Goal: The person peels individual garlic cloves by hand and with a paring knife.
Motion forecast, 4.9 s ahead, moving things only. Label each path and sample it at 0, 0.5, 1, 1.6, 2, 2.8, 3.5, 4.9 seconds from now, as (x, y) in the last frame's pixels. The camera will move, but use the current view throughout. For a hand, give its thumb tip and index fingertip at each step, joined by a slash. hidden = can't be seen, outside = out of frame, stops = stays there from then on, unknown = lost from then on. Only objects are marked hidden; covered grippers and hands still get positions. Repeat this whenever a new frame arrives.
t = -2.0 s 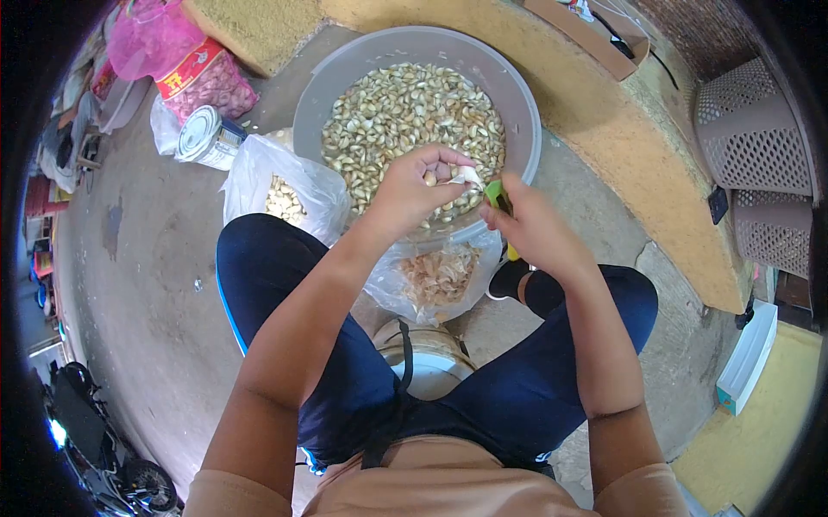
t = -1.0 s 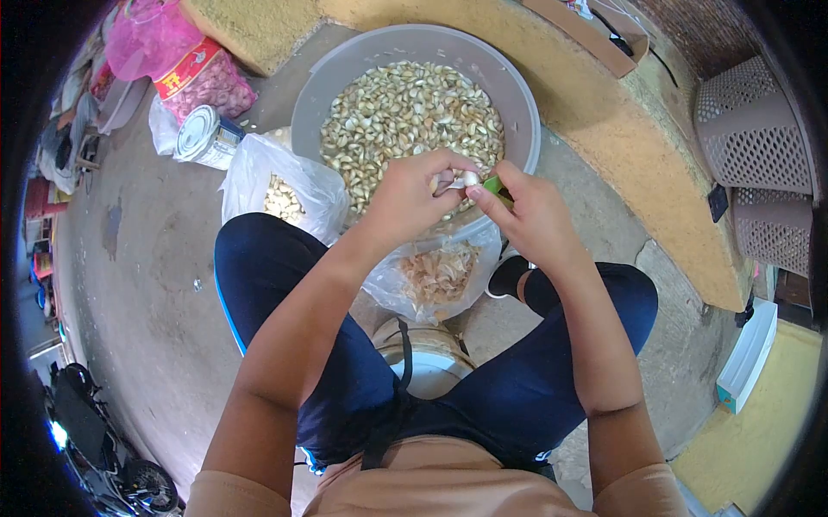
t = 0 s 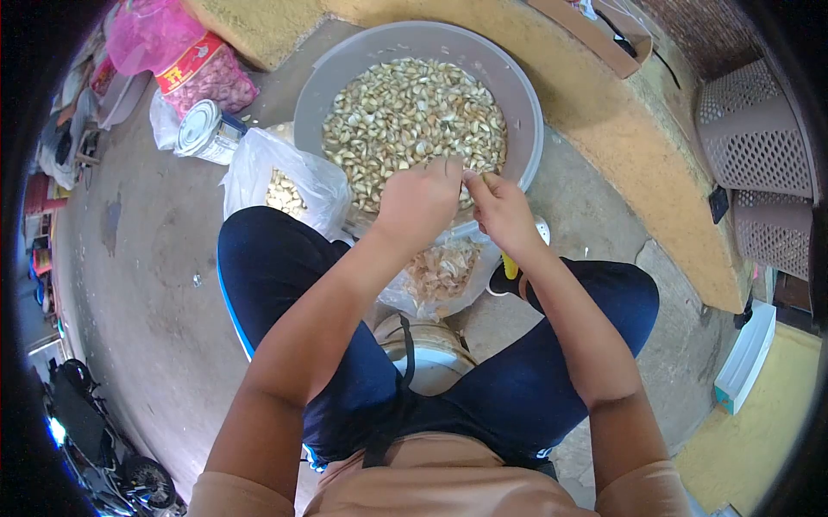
yellow-green utility knife: (505, 239) (520, 217) (577, 231) (599, 230) (618, 236) (626, 234) (630, 231) (634, 234)
white garlic clove: (467, 174) (439, 163) (435, 161) (445, 172) (446, 175) (446, 177) (447, 180) (445, 186)
left hand: (453, 183)/(454, 166) (439, 174)/(426, 169) (445, 172)/(425, 168) (453, 186)/(435, 177) (454, 189)/(437, 178) (454, 192)/(437, 180) (452, 194)/(438, 184) (451, 197)/(438, 188)
right hand: (467, 176)/(469, 201) (483, 170)/(497, 180) (664, 247)/(584, 240) (672, 282)/(613, 273) (677, 287)/(654, 279) (686, 282)/(658, 279) (694, 277)/(661, 274) (699, 279)/(672, 280)

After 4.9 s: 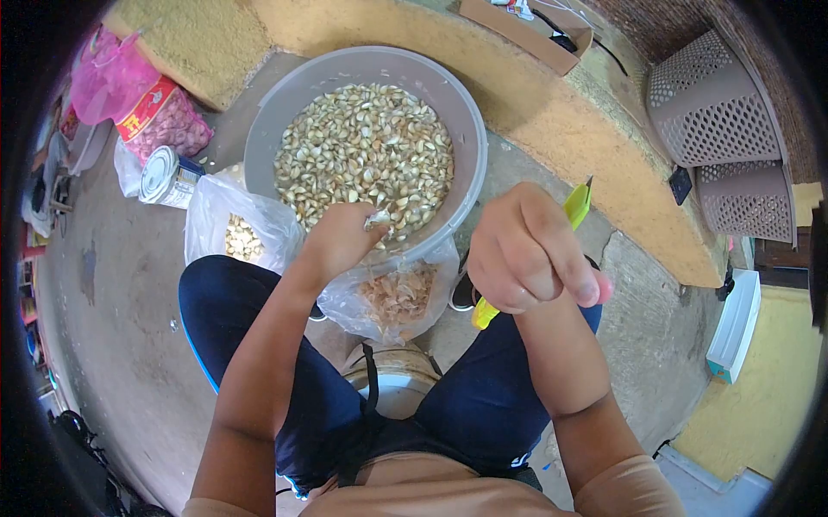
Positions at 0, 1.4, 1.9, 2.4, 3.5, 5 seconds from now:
yellow-green utility knife: (536, 253) (448, 210) (438, 184) (424, 191) (439, 221) (446, 211)
white garlic clove: (378, 217) (406, 178) (396, 176) (391, 178) (395, 189) (406, 184)
left hand: (383, 228)/(372, 220) (392, 193)/(390, 178) (379, 179)/(375, 173) (380, 184)/(384, 180) (380, 199)/(376, 191) (389, 198)/(389, 195)
right hand: (624, 291)/(589, 297) (411, 179)/(406, 175) (395, 192)/(406, 174) (387, 192)/(398, 171) (403, 186)/(398, 195) (405, 192)/(398, 179)

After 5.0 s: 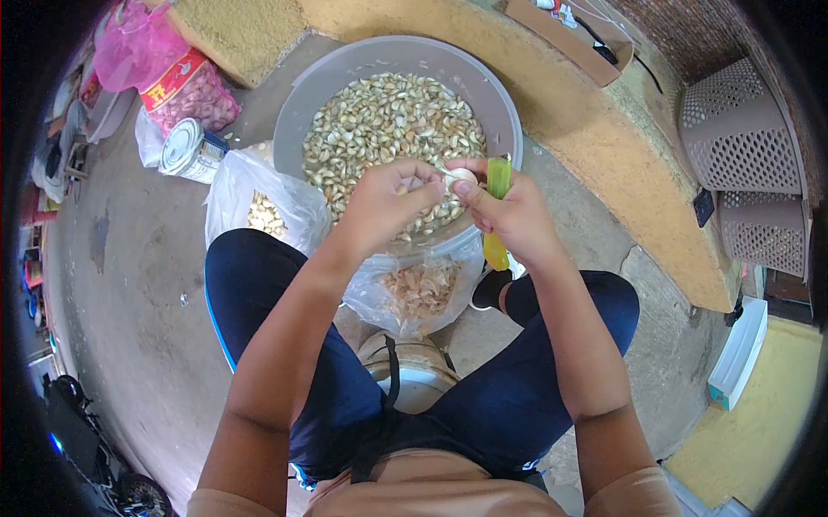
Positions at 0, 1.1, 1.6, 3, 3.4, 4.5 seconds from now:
yellow-green utility knife: (497, 212) (492, 220) (488, 224) (502, 241) (483, 223) (483, 238)
white garlic clove: (458, 180) (447, 189) (443, 198) (510, 259) (496, 274) hidden
left hand: (440, 192)/(439, 189) (431, 196)/(428, 195) (427, 208)/(419, 203) (455, 243)/(445, 246) (499, 289)/(504, 250) (495, 284)/(504, 275)
right hand: (458, 188)/(449, 174) (453, 191)/(444, 193) (448, 196)/(447, 203) (567, 258)/(481, 267) (520, 287)/(452, 273) (517, 287)/(463, 257)

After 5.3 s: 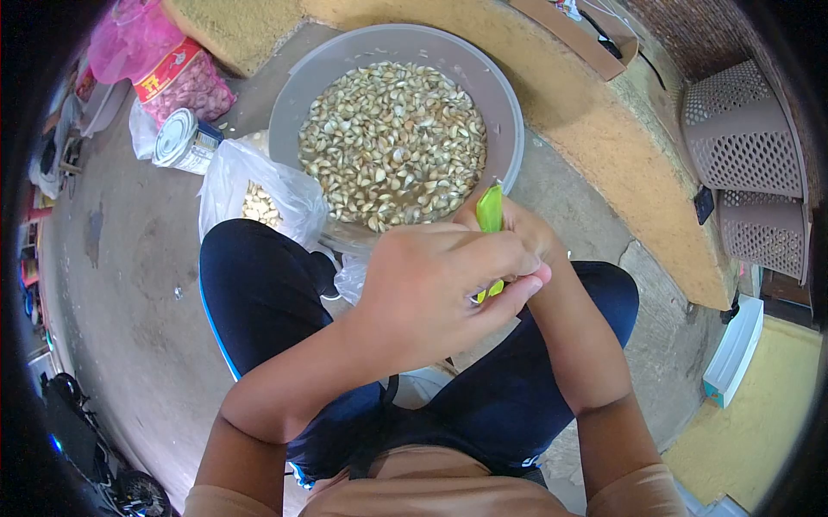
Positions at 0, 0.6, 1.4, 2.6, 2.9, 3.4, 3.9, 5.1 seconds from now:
yellow-green utility knife: (490, 235) (486, 214) (496, 193) (485, 203) (481, 208) (495, 171) (483, 182) (500, 191)
white garlic clove: hidden hidden (460, 153) (415, 141) (415, 157) (404, 146) (415, 147) (466, 177)
handful of garlic cloves: hidden hidden (403, 182) (386, 177) (394, 189) (390, 184) (390, 183) (415, 205)
left hand: (532, 284)/(514, 280) (508, 287)/(502, 273) (449, 177)/(443, 167) (404, 138)/(414, 152) (405, 147)/(421, 170) (393, 141)/(406, 161) (399, 140)/(417, 156) (451, 163)/(465, 171)
right hand: (513, 281)/(463, 242) (496, 294)/(445, 246) (467, 150)/(461, 147) (457, 191)/(464, 165) (450, 195)/(462, 184) (494, 156)/(488, 140) (478, 188)/(467, 153) (462, 190)/(475, 198)

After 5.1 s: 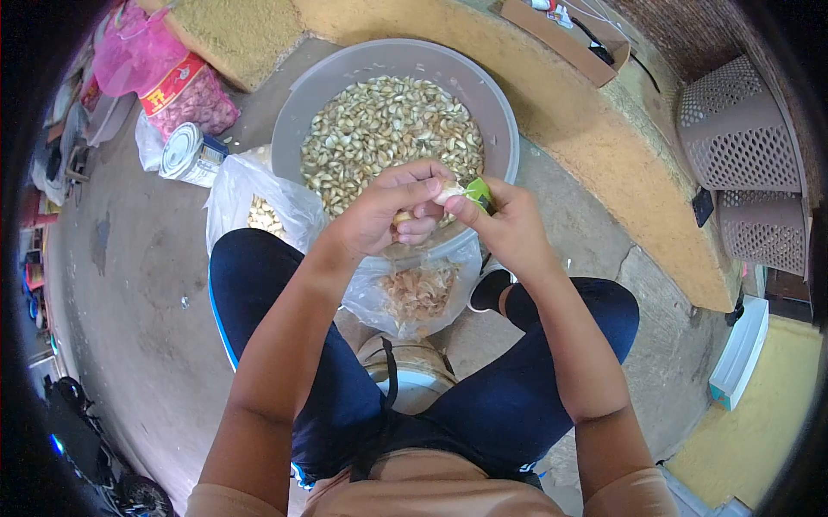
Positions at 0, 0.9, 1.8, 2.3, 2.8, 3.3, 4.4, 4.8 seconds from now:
white garlic clove: (449, 191) (449, 182) (434, 173) (446, 193) (446, 190) (451, 186) (450, 177) (452, 178)
handful of garlic cloves: (402, 218) hidden (408, 201) (411, 213) (417, 211) (422, 208) (417, 187) (421, 193)
left hand: (434, 179)/(449, 185) (438, 169)/(448, 172) (420, 157)/(434, 161) (439, 177)/(448, 180) (443, 179)/(448, 185) (444, 170)/(451, 176) (450, 190)/(435, 171) (451, 197)/(437, 178)
right hand: (446, 204)/(462, 210) (448, 191)/(483, 207) (470, 187)/(466, 190) (452, 206)/(474, 206) (452, 208)/(481, 209) (456, 197)/(486, 202) (459, 183)/(483, 195) (457, 184)/(475, 200)

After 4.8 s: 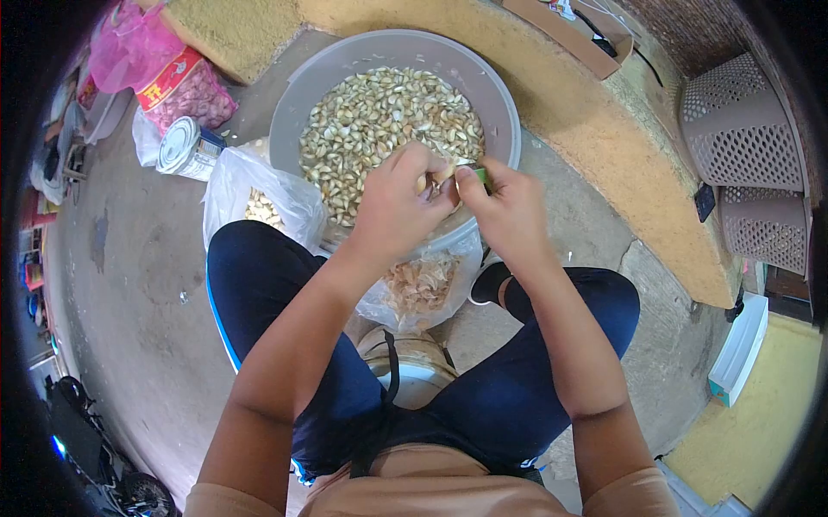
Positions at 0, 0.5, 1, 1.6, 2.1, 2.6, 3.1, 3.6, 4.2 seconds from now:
yellow-green utility knife: (484, 182) (484, 186) (492, 211) (488, 190) (490, 212) (489, 216) (493, 232) (485, 230) (478, 199)
white garlic clove: (454, 168) (449, 154) (466, 153) (459, 165) (463, 161) (472, 161) hidden hidden hidden
handful of garlic cloves: (422, 184) (411, 171) (417, 175) (413, 175) (417, 177) (427, 188) (420, 185) (412, 196) (418, 208)
brown-skinned garlic clove: hidden hidden hidden hidden hidden hidden (464, 180) (435, 168) (448, 180)
left hand: (453, 187)/(439, 168) (445, 173)/(430, 151) (453, 173)/(448, 165) (439, 177)/(438, 166) (454, 173)/(446, 166) (460, 186)/(454, 183) (458, 185)/(462, 170) (428, 153)/(437, 172) (442, 160)/(448, 176)
right hand: (459, 174)/(478, 191) (451, 180)/(466, 185) (476, 165)/(470, 153) (464, 189)/(463, 158) (467, 169)/(462, 158) (478, 162)/(469, 149) (475, 164)/(462, 178) (466, 174)/(459, 193) (435, 196)/(474, 195)

